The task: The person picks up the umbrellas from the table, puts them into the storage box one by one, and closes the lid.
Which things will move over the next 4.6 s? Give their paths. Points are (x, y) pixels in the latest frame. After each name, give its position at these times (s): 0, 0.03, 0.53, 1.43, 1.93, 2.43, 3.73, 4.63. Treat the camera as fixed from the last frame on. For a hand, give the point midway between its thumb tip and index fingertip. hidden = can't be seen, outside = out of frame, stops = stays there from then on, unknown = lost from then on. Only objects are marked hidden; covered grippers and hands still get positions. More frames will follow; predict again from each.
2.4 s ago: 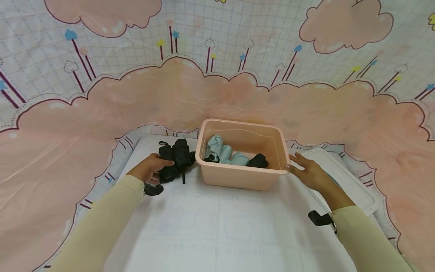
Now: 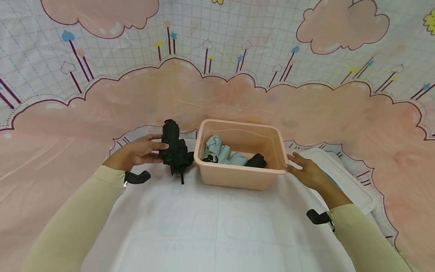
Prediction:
slim black folded umbrella: (170, 141) (171, 140) (186, 134) (234, 155) stops
left hand: (161, 141) (162, 140) (177, 134) (187, 137) (170, 150) (170, 157) (170, 163) (163, 165)

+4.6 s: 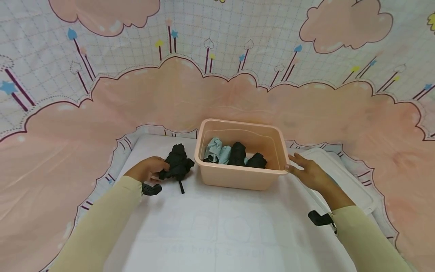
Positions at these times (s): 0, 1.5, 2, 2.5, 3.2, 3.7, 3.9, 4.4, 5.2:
bulky black folded umbrella: (177, 162) (178, 163) (179, 164) (176, 149) (189, 135) (221, 153) stops
left hand: (163, 166) (172, 166) (173, 166) (170, 150) (180, 134) (196, 135) (196, 137) (195, 148) (194, 165)

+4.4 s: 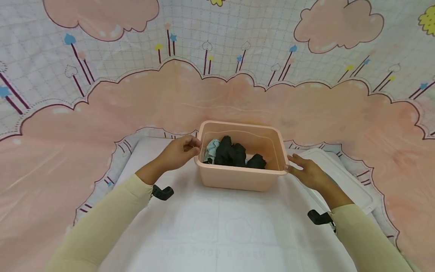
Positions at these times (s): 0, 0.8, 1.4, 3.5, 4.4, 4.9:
white box lid with gray handle: (333, 181) (333, 181) (333, 181) (329, 180) (326, 185) (325, 188)
left hand: (195, 148) (195, 165) stops

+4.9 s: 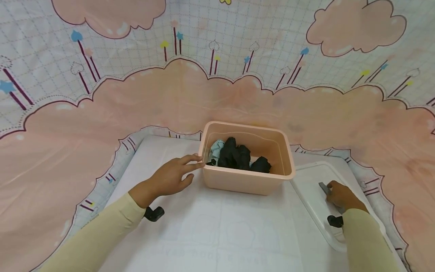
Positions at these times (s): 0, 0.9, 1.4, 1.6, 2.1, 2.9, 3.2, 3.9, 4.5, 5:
white box lid with gray handle: (332, 199) (333, 202) (331, 202) (330, 202) (331, 202) (343, 185) (344, 179) (352, 165) (343, 152) (329, 143)
right hand: (324, 194) (326, 197) (322, 196) (322, 197) (323, 197) (335, 180) (334, 174) (342, 159) (333, 145) (318, 135)

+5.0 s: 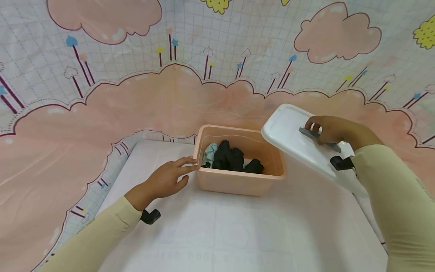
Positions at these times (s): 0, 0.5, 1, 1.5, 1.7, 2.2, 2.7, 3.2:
white box lid with gray handle: (317, 143) (298, 138) (279, 137) (259, 138) (254, 140) (247, 145) (241, 146) hidden
right hand: (308, 136) (286, 132) (267, 132) (249, 135) (245, 136) (239, 141) (234, 143) unknown

